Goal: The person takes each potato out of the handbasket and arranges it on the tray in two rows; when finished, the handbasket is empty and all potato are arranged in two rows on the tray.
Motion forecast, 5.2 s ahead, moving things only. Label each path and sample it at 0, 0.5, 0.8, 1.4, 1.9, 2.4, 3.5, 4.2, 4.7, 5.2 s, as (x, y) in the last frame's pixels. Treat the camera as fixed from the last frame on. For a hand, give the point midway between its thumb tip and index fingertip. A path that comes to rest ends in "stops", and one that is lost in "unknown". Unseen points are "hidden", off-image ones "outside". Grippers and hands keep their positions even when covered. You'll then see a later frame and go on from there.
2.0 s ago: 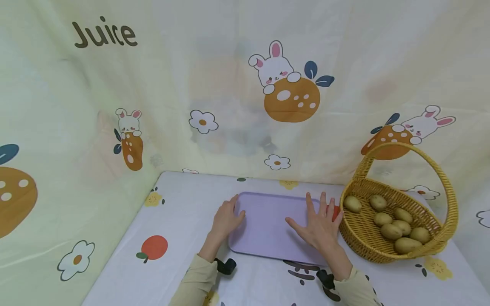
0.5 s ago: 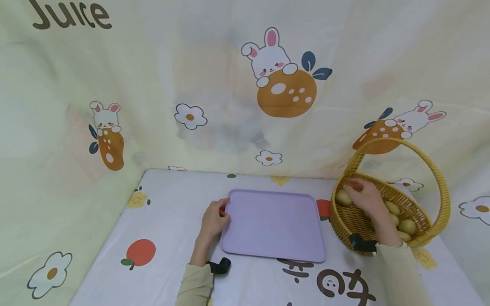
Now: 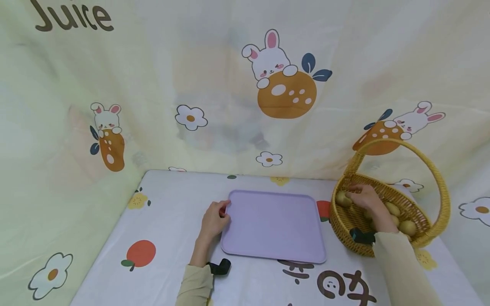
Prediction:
small yellow potato: (343, 198) (343, 198) (343, 199) (344, 201) (346, 198) (344, 191) (334, 190) (322, 188) (305, 186) (291, 189)
right hand: (353, 191) (351, 192) (350, 194) (350, 195) (353, 193) (351, 186) (341, 184) (327, 182) (312, 180) (299, 184)

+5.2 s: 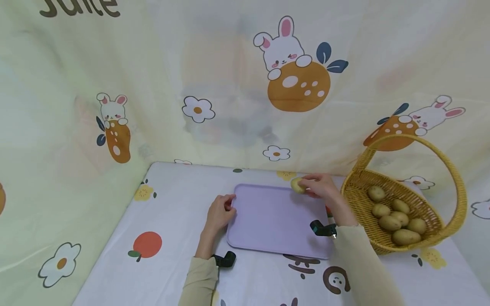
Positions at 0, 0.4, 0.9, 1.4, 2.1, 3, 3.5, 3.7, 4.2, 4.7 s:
small yellow potato: (299, 184) (283, 188) (265, 194) (255, 196) stops
right hand: (306, 180) (292, 183) (275, 189) (265, 191) (261, 192) (268, 189) (276, 188) (279, 188) (287, 189) (297, 191)

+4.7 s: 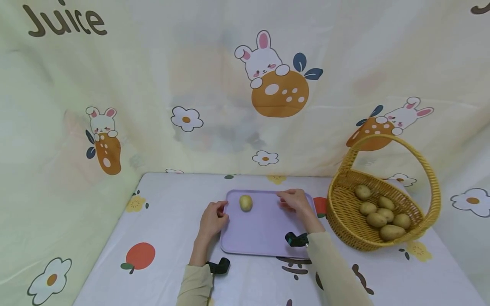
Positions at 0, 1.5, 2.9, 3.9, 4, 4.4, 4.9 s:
right hand: (287, 193) (318, 179) (363, 180) (368, 187) (369, 188) (366, 189) (364, 188)

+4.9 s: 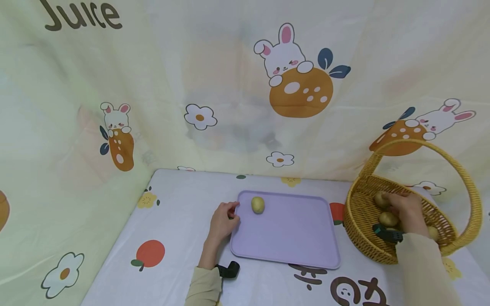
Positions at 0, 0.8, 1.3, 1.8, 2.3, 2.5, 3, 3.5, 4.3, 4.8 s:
small yellow potato: (382, 200) (378, 195) (367, 189) (354, 188) (333, 185) (323, 186) (306, 191) (293, 197) (274, 205) (271, 208)
right hand: (388, 196) (382, 190) (375, 185) (360, 183) (342, 179) (333, 181) (316, 187) (303, 194) (285, 201) (284, 201)

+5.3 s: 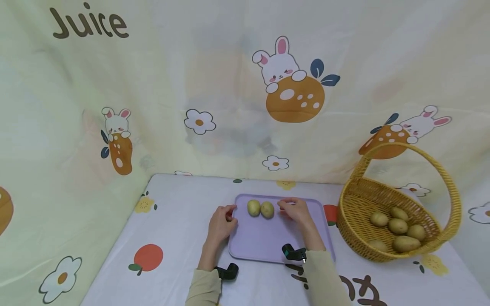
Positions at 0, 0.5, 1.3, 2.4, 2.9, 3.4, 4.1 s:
right hand: (287, 201) (327, 185) (352, 202) (353, 208) (383, 203) (390, 205) (383, 206)

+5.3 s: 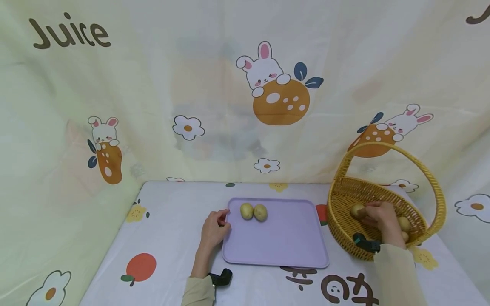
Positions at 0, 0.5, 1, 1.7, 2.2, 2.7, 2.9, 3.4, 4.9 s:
small yellow potato: (358, 211) (354, 201) (343, 198) (330, 195) (317, 195) (307, 197) (304, 198) (295, 202) (274, 211)
right hand: (367, 206) (359, 199) (348, 195) (338, 191) (326, 192) (316, 194) (313, 195) (303, 200) (284, 208)

